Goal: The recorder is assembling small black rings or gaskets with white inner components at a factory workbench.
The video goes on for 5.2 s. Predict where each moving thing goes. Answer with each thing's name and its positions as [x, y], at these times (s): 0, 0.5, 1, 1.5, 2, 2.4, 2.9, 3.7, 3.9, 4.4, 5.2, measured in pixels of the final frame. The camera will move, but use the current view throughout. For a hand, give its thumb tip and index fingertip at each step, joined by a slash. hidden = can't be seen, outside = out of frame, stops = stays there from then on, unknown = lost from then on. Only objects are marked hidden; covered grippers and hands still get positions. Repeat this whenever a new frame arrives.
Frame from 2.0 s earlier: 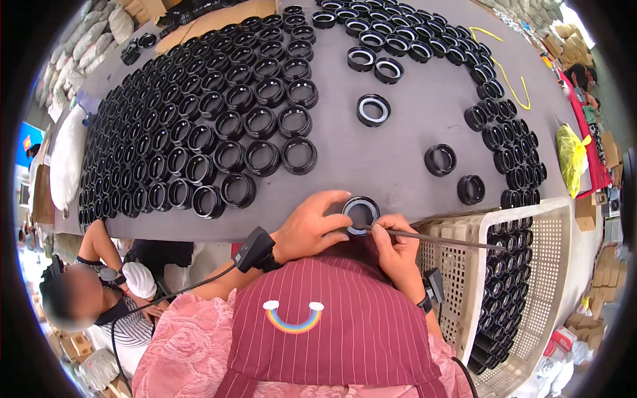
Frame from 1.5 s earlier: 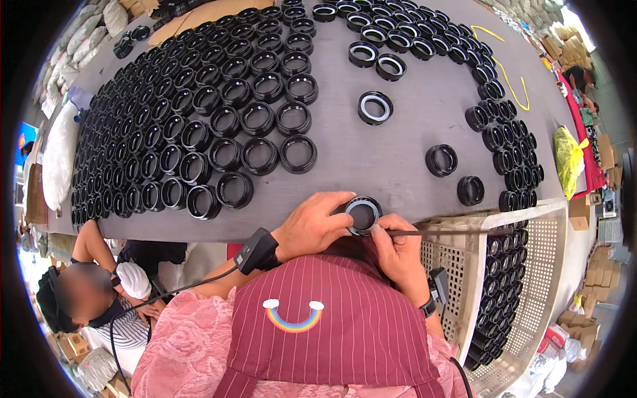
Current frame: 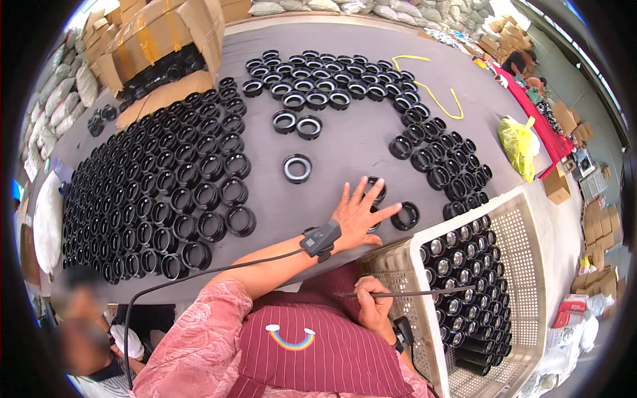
thin metal rod: [406, 293] [411, 288] [394, 276] [365, 264] [360, 257] [361, 255] [366, 246] [374, 256] [339, 250] [341, 229] [335, 234]
black plastic ring: [373, 190] [398, 164] stops
black plastic ring: [404, 215] [408, 190] stops
black ring with white insert: [297, 168] [297, 168] [298, 243] [280, 257] [277, 257] [275, 256] [273, 255] [301, 239] [311, 221] [367, 189] [367, 189]
black plastic ring: [317, 99] [317, 99] [317, 99] [317, 99] [317, 99] [317, 99] [317, 99] [317, 99] [317, 99] [317, 99] [313, 119]
left hand: [377, 241]/[396, 205] [408, 198]/[408, 157] [310, 259]/[310, 225] [285, 276]/[285, 266] [286, 275]/[286, 264] [285, 274]/[286, 265] [287, 274]/[286, 265] [300, 238]/[297, 236] [303, 204]/[299, 197] [297, 145]/[294, 124] [298, 131]/[306, 122]
right hand: [358, 291]/[359, 297] [370, 287]/[367, 290] [350, 272]/[345, 273] [313, 263]/[310, 265] [316, 261]/[311, 264] [317, 259]/[312, 263] [316, 258]/[317, 258] [341, 272]/[335, 281] [334, 289]/[335, 293] [347, 260]/[351, 266] [342, 269]/[343, 274]

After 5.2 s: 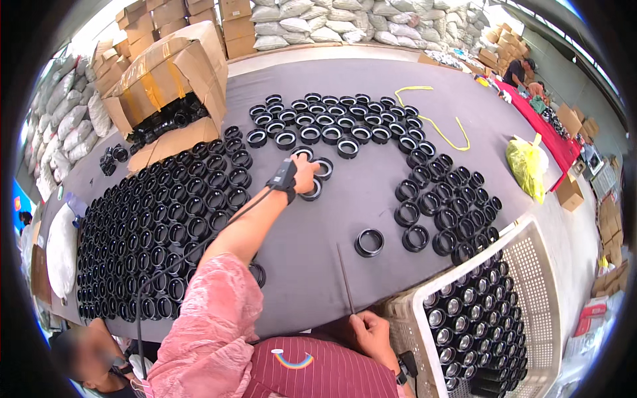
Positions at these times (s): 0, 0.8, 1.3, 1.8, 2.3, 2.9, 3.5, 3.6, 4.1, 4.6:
thin metal rod: [345, 284] [404, 301] [371, 316] [360, 317] [373, 306] [377, 305] [324, 316] [333, 308] [402, 293] [371, 332]
black ring with white insert: hidden [298, 262] [288, 310] [294, 311] [296, 311] [295, 311] [307, 285] [312, 280] [372, 217] [372, 217]
black ring with white insert: [310, 188] [310, 188] [310, 188] [310, 188] [310, 188] [310, 188] [310, 188] [310, 188] [321, 219] [290, 317]
black ring with white insert: [302, 156] [282, 202] stops
black plastic ring: [321, 168] [310, 192] stops
left hand: [307, 181]/[316, 171] [300, 252]/[308, 249] [295, 330]/[284, 301] [295, 326]/[288, 315] [296, 327]/[289, 317] [297, 323]/[289, 314] [281, 275]/[274, 258] [278, 256]/[273, 239] [329, 227]/[316, 205] [294, 330]/[287, 307]
right hand: [352, 317]/[353, 321] [376, 316]/[368, 317] [322, 314]/[317, 312] [306, 317]/[305, 316] [320, 309]/[321, 310] [332, 306]/[327, 307] [341, 346]/[348, 350] [349, 336]/[354, 343] [371, 329]/[363, 331] [320, 325]/[315, 324]

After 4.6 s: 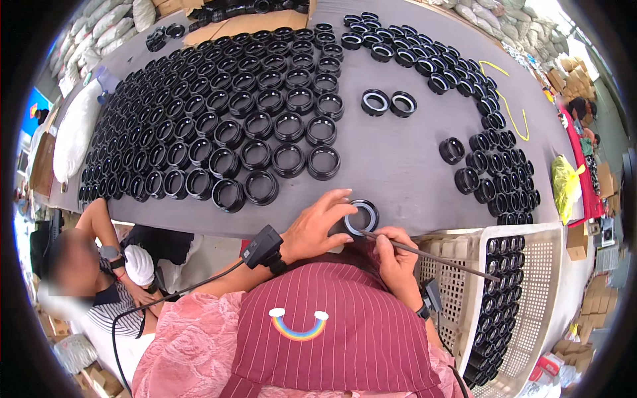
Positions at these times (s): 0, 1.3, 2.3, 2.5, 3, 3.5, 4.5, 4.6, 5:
thin metal rod: [433, 257] [421, 222] [406, 200] [412, 209] [444, 251] [430, 247] [440, 235] [440, 244] [422, 223]
black ring with white insert: [360, 218] [360, 219] [446, 160] stops
black ring with white insert: [375, 101] [375, 101] [375, 101] [371, 105] [363, 224] stops
left hand: [348, 237]/[352, 209] [346, 238]/[347, 227] [371, 122]/[364, 96] [375, 118]/[373, 88] [355, 242]/[375, 203] [345, 243]/[349, 231] stops
right hand: [381, 237]/[376, 235] [362, 224]/[362, 221] [405, 237]/[401, 243] [405, 247]/[398, 254] [403, 234]/[399, 232] [375, 237]/[374, 239] [381, 232]/[384, 232] [385, 225]/[388, 225] [372, 223]/[373, 225]

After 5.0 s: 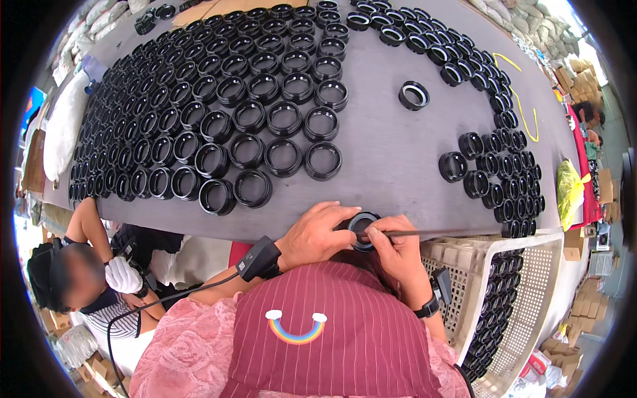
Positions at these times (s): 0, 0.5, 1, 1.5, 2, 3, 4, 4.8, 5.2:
thin metal rod: [428, 233] [441, 217] [420, 199] [455, 245] [434, 238] [430, 237] [408, 233] [427, 215] [408, 189]
black ring with white insert: [364, 231] [404, 184] [442, 171] [453, 176] stops
black plastic ring: [414, 96] [414, 96] [415, 97] [394, 189] [363, 222] [361, 218] [362, 219] [362, 221] [369, 227]
white gasket: [414, 96] [414, 96] [415, 97] [394, 189] [363, 222] [360, 218] [361, 219] [361, 221] [369, 226]
left hand: [347, 248]/[350, 239] [394, 173]/[385, 169] [416, 114]/[417, 83] [380, 201]/[411, 173] [344, 240]/[352, 223] [342, 236]/[347, 225] [343, 234]/[347, 224] [348, 241]/[345, 222] [355, 250]/[353, 225]
right hand: [375, 229]/[375, 231] [415, 259]/[409, 255] [417, 235]/[416, 239] [436, 241]/[434, 243] [407, 225]/[401, 224] [388, 228]/[382, 230] [382, 221]/[383, 220] [396, 218]/[389, 231] [391, 218]/[370, 220]

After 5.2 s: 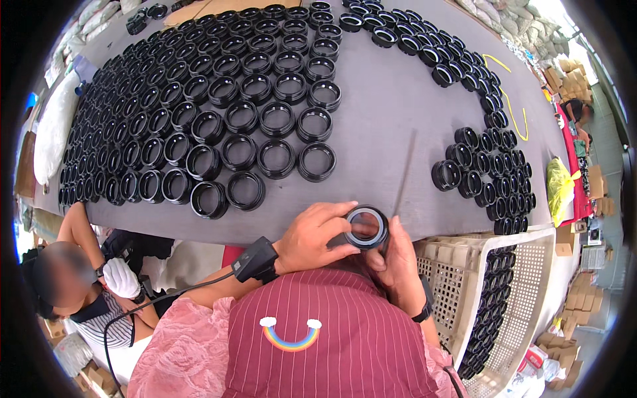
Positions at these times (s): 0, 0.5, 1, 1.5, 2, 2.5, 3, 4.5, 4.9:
thin metal rod: [403, 189] [389, 187] [376, 185] [381, 206] [415, 187] [405, 178] [383, 179] hidden hidden
black plastic ring: [365, 228] [366, 215] [389, 194] stops
white gasket: [365, 227] [341, 220] [324, 221] [331, 217] [339, 227] [246, 200] [172, 206] [124, 83] hidden
left hand: [352, 251]/[349, 227] [322, 186]/[357, 186] [284, 180]/[343, 178] [290, 189]/[334, 192] [309, 221]/[317, 223] [228, 203]/[234, 202] [159, 216]/[166, 215] [115, 92]/[118, 97] [50, 101]/[55, 98]
right hand: [387, 218]/[366, 221] [359, 233]/[365, 222] [384, 207]/[392, 198] [339, 232]/[344, 225] [360, 227]/[359, 229] [360, 220]/[362, 223] [354, 214]/[357, 219] [323, 206]/[328, 204] [277, 168]/[285, 166]

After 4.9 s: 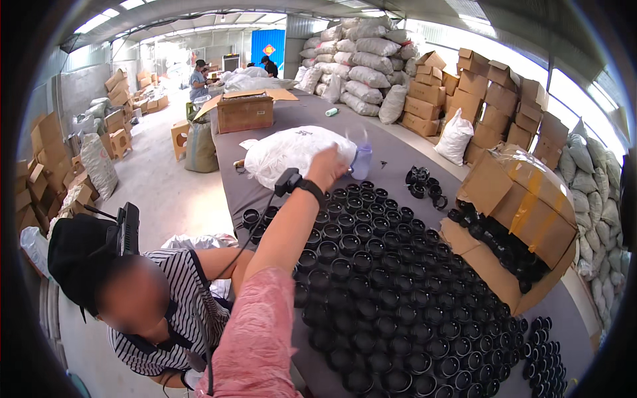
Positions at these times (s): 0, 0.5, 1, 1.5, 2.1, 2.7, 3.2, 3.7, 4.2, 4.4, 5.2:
white gasket: hidden hidden hidden hidden hidden [269, 175] [375, 189] outside outside outside outside
left hand: [336, 153]/[338, 157] [264, 180]/[264, 171] [278, 184]/[280, 181] [283, 190]/[283, 187] [285, 187]/[283, 186] [267, 174]/[270, 173] [354, 194]/[360, 194] outside outside outside outside
right hand: outside outside [413, 394]/[417, 395] [414, 385]/[418, 386] [414, 393]/[418, 394] outside outside outside outside outside outside

